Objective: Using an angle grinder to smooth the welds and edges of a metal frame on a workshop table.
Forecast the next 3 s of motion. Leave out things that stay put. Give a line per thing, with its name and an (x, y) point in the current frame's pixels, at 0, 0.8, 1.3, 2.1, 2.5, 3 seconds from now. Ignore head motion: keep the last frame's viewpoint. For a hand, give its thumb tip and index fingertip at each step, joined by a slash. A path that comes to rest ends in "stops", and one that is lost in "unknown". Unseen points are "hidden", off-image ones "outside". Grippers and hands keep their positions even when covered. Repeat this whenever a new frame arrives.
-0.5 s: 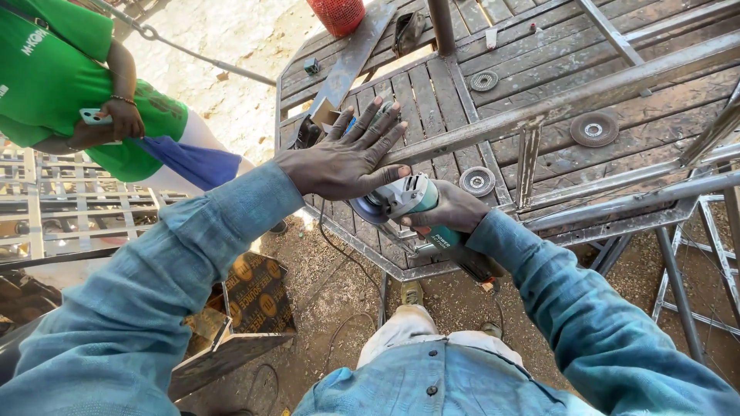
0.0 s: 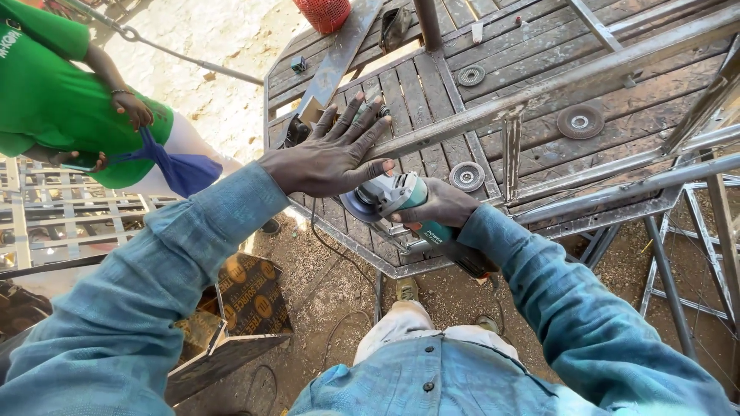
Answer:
teal and silver angle grinder: (416, 211) (419, 211) (421, 217) (419, 218) (425, 225) (433, 234)
right hand: (391, 226)/(390, 208) (397, 221)/(399, 209) (394, 227)/(399, 216) (399, 229)/(394, 215) (402, 235)/(401, 221) (411, 245)/(418, 226)

